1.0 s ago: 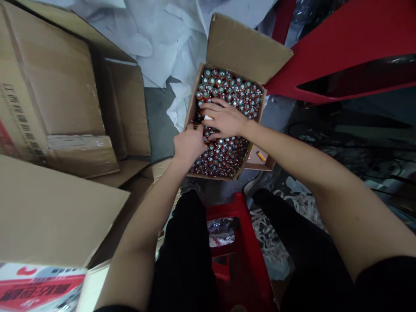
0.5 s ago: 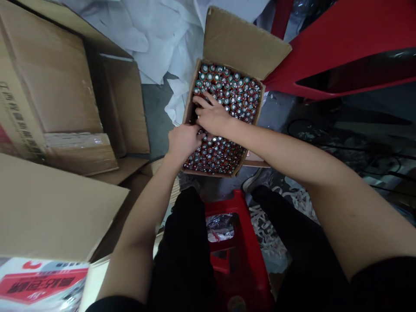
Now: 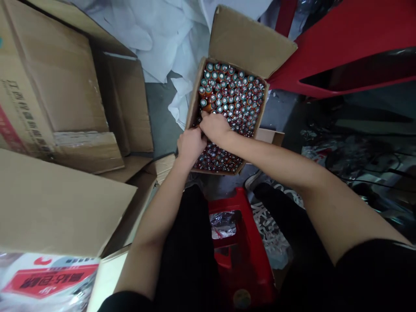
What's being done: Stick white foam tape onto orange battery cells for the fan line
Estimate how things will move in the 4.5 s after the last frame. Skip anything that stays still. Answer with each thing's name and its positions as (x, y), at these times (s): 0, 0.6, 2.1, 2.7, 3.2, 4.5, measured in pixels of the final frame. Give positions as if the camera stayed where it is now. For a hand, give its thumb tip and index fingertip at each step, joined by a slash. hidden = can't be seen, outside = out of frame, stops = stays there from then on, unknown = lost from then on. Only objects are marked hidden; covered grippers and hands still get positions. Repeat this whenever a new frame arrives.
bunch of orange batteries: (203, 121) (214, 134) hidden hidden hidden hidden
left hand: (205, 134)/(203, 132) (215, 147)/(215, 136) (226, 121)/(212, 101) (222, 119)/(213, 100) (220, 122)/(216, 106) (221, 121)/(214, 103)
right hand: (205, 123)/(204, 125) (221, 141)/(217, 138) (243, 113)/(240, 102) (231, 113)/(230, 98) (232, 115)/(227, 102) (221, 109)/(220, 94)

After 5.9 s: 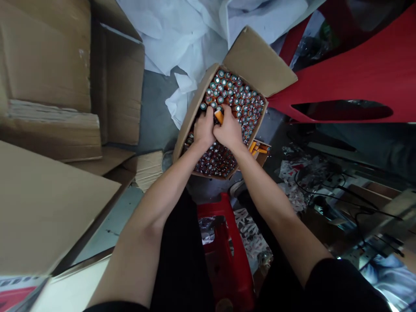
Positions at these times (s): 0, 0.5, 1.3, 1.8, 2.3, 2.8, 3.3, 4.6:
bunch of orange batteries: (217, 117) (272, 154) hidden hidden hidden hidden hidden hidden
bunch of orange batteries: hidden hidden hidden (209, 106) (209, 108) (209, 105) (210, 113) (217, 110)
left hand: (214, 121)/(215, 114) (262, 166)/(266, 160) (221, 110)/(221, 109) (200, 106)/(207, 106) (203, 109)/(209, 107) (200, 108)/(208, 102) (202, 105)/(210, 102) (215, 116)/(213, 104)
right hand: (218, 125)/(219, 106) (269, 171)/(277, 153) (232, 104)/(230, 93) (210, 89)/(216, 75) (207, 79)/(211, 78) (209, 106)/(208, 98) (202, 96)/(204, 95) (214, 114)/(215, 99)

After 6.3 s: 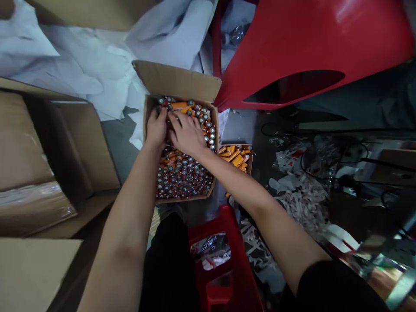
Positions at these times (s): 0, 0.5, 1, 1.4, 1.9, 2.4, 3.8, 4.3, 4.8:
right hand: (170, 128)/(170, 111) (174, 125)/(174, 107) (172, 122)/(177, 104) (173, 120)/(177, 100) (175, 118)/(175, 100) (176, 114)/(169, 101) (233, 190)/(231, 184) unknown

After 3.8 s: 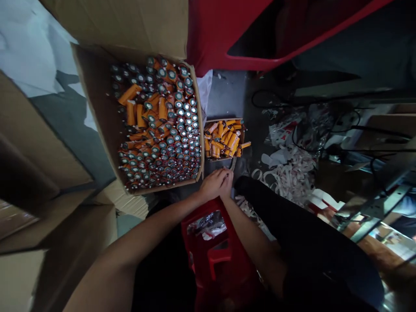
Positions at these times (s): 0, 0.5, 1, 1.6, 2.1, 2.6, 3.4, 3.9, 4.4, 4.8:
left hand: (227, 178)/(231, 175) (229, 184)/(233, 179) (155, 122)/(152, 109) (171, 109)/(154, 87) (154, 99)/(142, 80) (149, 77)/(152, 79) (167, 114)/(142, 88) (171, 123)/(153, 98) (171, 119)/(153, 95) (165, 120)/(153, 100)

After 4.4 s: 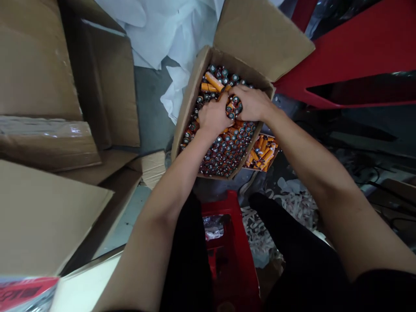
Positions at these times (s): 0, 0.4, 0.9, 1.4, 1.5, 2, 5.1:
bunch of orange batteries: (233, 107) (234, 113) (274, 126) (368, 202) (284, 165) (262, 150) hidden
left hand: (232, 122)/(226, 99) (232, 122)/(229, 103) (274, 137)/(279, 118) (388, 220)/(414, 191) (279, 171)/(286, 154) (254, 164)/(255, 144) (243, 150)/(241, 152)
right hand: (229, 116)/(226, 101) (230, 116)/(225, 103) (266, 133)/(263, 106) (354, 199)/(330, 159) (285, 175)/(285, 159) (263, 157)/(264, 140) (274, 152)/(264, 150)

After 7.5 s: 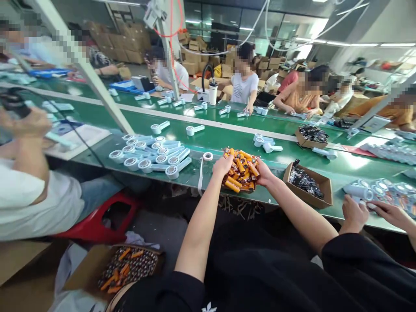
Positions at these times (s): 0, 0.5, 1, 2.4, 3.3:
orange battery cell: hidden (259, 147) hidden (201, 146) hidden
light blue fan housing: (324, 153) (324, 153) (330, 148) (282, 149) (257, 130)
left hand: (232, 154)/(228, 162) (227, 151)/(228, 161) (267, 143)/(268, 144) (208, 146)/(207, 146) (215, 154)/(214, 150)
right hand: (252, 156)/(240, 159) (275, 146)/(270, 149) (317, 149)/(322, 146) (287, 155)/(286, 152) (259, 132)/(256, 127)

